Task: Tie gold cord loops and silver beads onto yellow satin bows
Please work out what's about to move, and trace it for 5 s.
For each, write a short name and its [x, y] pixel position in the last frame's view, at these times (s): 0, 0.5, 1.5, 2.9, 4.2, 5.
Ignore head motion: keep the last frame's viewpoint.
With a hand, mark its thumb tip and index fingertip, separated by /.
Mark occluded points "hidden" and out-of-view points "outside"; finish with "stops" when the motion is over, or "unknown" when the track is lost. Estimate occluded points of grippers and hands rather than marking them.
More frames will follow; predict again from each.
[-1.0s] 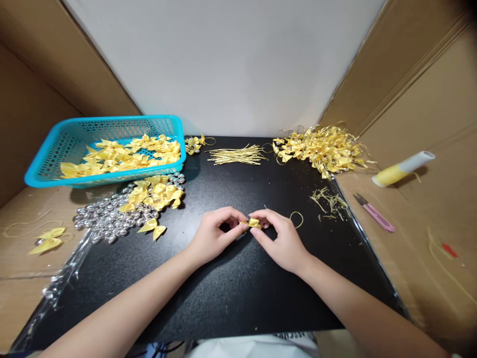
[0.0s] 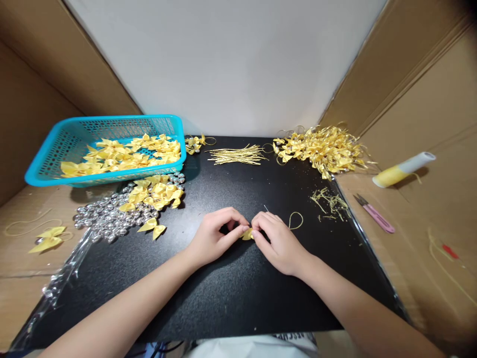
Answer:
yellow satin bow: [248, 235] [253, 240] [253, 237] [252, 246] [239, 208] [239, 210]
needle threaded with gold cord: [295, 221] [295, 221] [295, 221] [295, 221] [278, 248] [279, 245]
left hand: [247, 227]/[246, 229] [250, 231]/[249, 234] [253, 239]/[246, 241] [253, 233]/[238, 244] [239, 210]/[232, 211] [241, 212]/[241, 213]
right hand: [254, 230]/[256, 238] [258, 231]/[265, 242] [256, 232]/[260, 241] [256, 236]/[266, 247] [270, 212]/[268, 217] [266, 214]/[268, 220]

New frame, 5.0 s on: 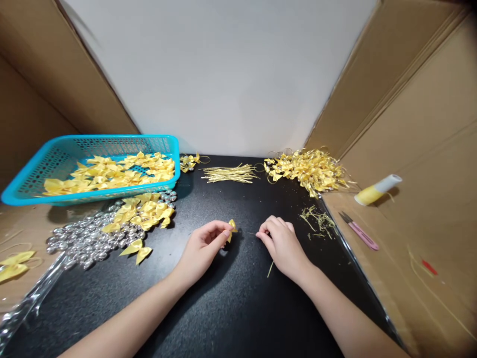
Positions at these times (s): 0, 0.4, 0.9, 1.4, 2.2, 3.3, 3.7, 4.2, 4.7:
yellow satin bow: [231, 230] [236, 241] [237, 239] [237, 239] [235, 235] [231, 237] [233, 236] [237, 242] [239, 246]
needle threaded with gold cord: [271, 266] [282, 236] [282, 236] [280, 237] [269, 275] [278, 235] hidden hidden hidden
left hand: [233, 231]/[233, 232] [244, 249]/[244, 248] [241, 245]/[241, 252] [243, 247]/[243, 254] [237, 243]/[239, 237] [234, 237]/[236, 227] [234, 239]/[238, 226] [237, 245]/[242, 231] [240, 251]/[245, 233]
right hand: [258, 233]/[261, 239] [246, 242]/[249, 250] [245, 243]/[247, 249] [239, 250]/[238, 256] [244, 246]/[242, 251] [244, 249]/[242, 253] [244, 248]/[241, 253] [244, 248]/[243, 254] [243, 249]/[243, 257]

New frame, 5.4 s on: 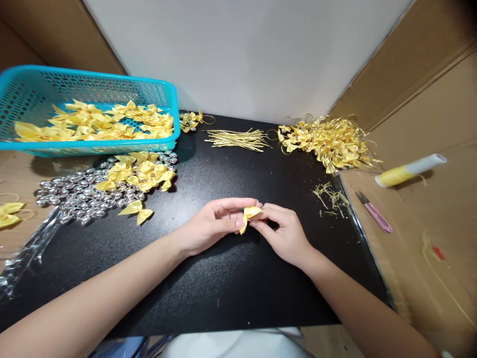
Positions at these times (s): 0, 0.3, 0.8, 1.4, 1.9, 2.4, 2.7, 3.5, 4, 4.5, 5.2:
yellow satin bow: [249, 217] [249, 217] [249, 217] [249, 219] [249, 220] [249, 219] [248, 218] [247, 216] [249, 218] [250, 220] [243, 207]
left hand: [247, 225]/[254, 204] [247, 225]/[253, 204] [247, 225]/[254, 204] [249, 227]/[255, 207] [251, 228]/[257, 212] [254, 225]/[257, 213] [252, 225]/[256, 210] [249, 221]/[254, 205] [251, 223]/[257, 212] [253, 225]/[259, 215] [242, 213]/[247, 198]

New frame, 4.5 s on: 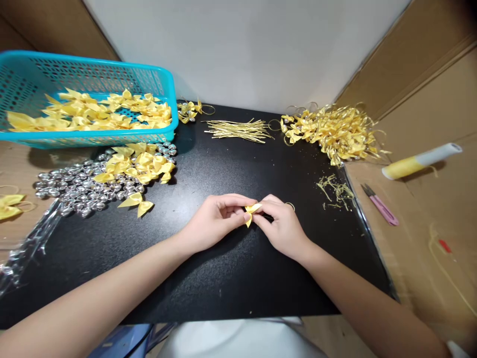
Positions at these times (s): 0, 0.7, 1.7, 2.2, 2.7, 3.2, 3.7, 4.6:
yellow satin bow: [251, 212] [245, 199] [250, 207] [250, 208] [250, 208] [250, 208] stops
left hand: [255, 217]/[261, 207] [244, 205]/[248, 189] [249, 216]/[251, 201] [249, 216]/[251, 200] [247, 216]/[250, 201] [248, 217]/[251, 201] stops

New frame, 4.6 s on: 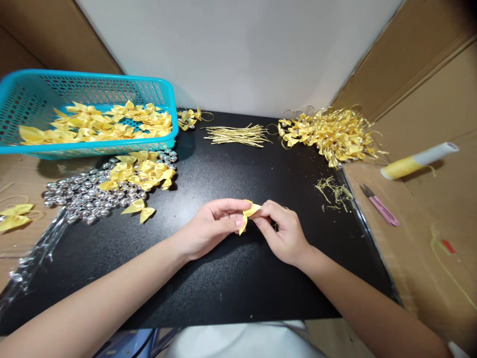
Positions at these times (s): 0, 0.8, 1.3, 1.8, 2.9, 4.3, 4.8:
left hand: [247, 225]/[248, 207] [248, 225]/[250, 209] [247, 225]/[251, 209] [248, 227]/[251, 212] [249, 218]/[249, 204] [250, 220]/[250, 204] [244, 214]/[244, 199]

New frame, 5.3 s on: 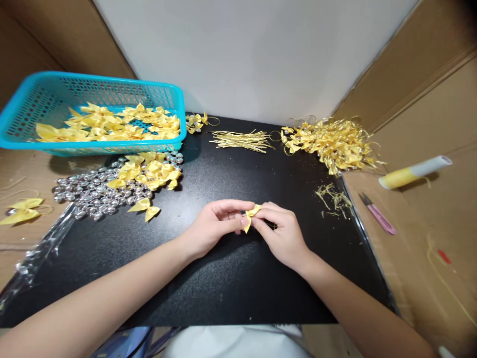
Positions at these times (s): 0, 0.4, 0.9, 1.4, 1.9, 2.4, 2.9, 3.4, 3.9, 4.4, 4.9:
yellow satin bow: [250, 216] [249, 213] [249, 214] [250, 221] [255, 224] [254, 223] [250, 223] [248, 219] [243, 222] stops
needle threaded with gold cord: [276, 224] [276, 223] [274, 225] [273, 228] [293, 200] [341, 188] [329, 190] [312, 202] [272, 221] [265, 220] [261, 221]
silver bead: hidden hidden hidden hidden hidden hidden hidden hidden hidden [95, 223] [232, 210]
left hand: [251, 223]/[253, 208] [251, 221]/[253, 206] [250, 221]/[251, 205] [253, 224]/[256, 208] [254, 231]/[261, 216] [254, 232]/[261, 215] [251, 229]/[259, 218] [244, 225]/[258, 214] [150, 189]/[150, 186] [101, 227]/[110, 227] [236, 210]/[232, 203]
right hand: [250, 217]/[245, 228] [256, 214]/[256, 216] [252, 217]/[251, 226] [254, 217]/[247, 214] [337, 172]/[334, 176] [426, 158]/outside [413, 155]/[462, 150] [416, 177]/[443, 163] [286, 193]/[284, 191] [271, 202]/[269, 197] [261, 215]/[260, 217]

